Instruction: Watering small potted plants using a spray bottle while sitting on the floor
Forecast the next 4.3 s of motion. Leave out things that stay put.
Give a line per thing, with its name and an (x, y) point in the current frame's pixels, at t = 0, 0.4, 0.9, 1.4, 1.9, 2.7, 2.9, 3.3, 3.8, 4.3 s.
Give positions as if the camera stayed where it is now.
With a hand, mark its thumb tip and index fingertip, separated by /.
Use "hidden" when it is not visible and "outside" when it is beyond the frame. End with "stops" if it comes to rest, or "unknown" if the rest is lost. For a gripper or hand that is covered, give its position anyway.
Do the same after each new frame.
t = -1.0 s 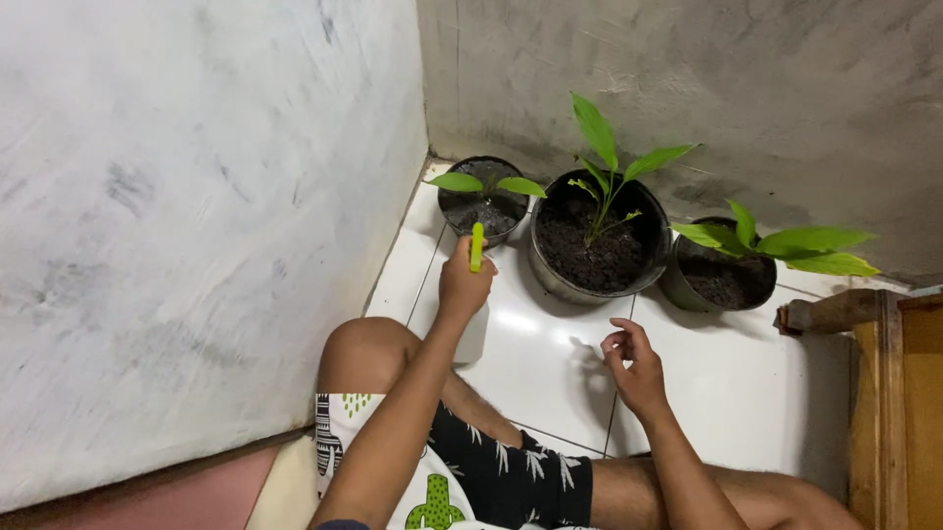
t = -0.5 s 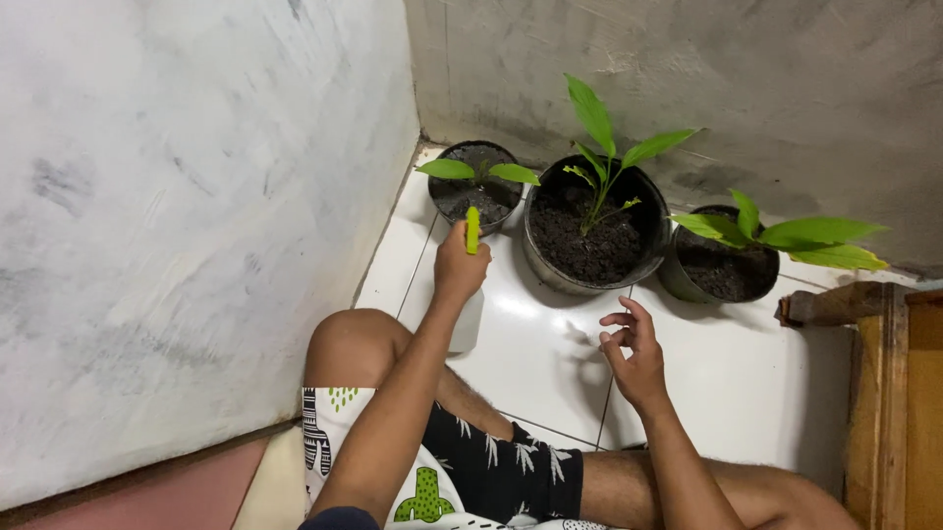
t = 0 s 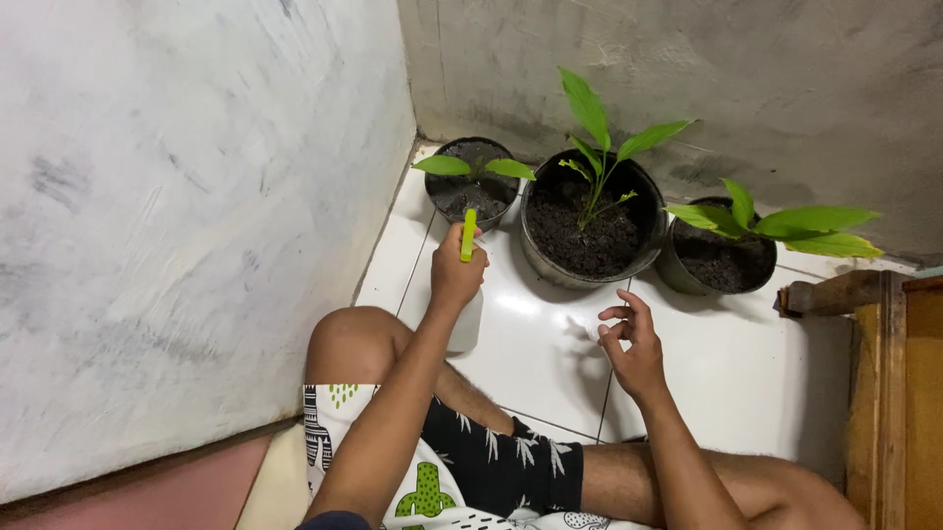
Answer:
white spray bottle with yellow-green nozzle: (466, 283) (463, 283) (469, 285) (519, 315) (543, 321) (532, 320) (539, 317) (543, 314) (545, 317) (549, 320)
left hand: (478, 255)/(480, 236) (475, 257)/(477, 237) (485, 263)/(486, 240) (544, 299)/(545, 275) (568, 305)/(575, 287) (555, 303)/(565, 287) (564, 296)/(572, 283) (567, 296)/(575, 279) (569, 298)/(577, 280) (572, 303)/(575, 276)
right hand: (605, 330)/(621, 293) (605, 329)/(622, 294) (607, 328)/(623, 292) (620, 320)/(630, 292) stops

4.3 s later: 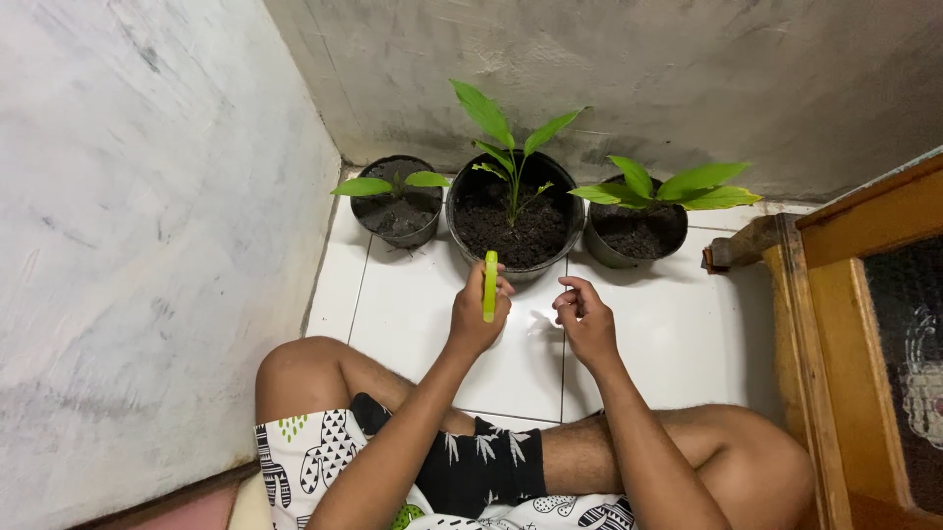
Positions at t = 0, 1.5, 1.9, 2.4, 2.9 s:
white spray bottle with yellow-green nozzle: (485, 317) (504, 327) stops
left hand: (503, 296)/(502, 270) (442, 291)/(448, 278) (444, 296)/(451, 282) stops
right hand: (561, 306)/(561, 281) (506, 295)/(507, 279) (503, 286)/(502, 269) (508, 291)/(506, 279) (504, 289)/(504, 281)

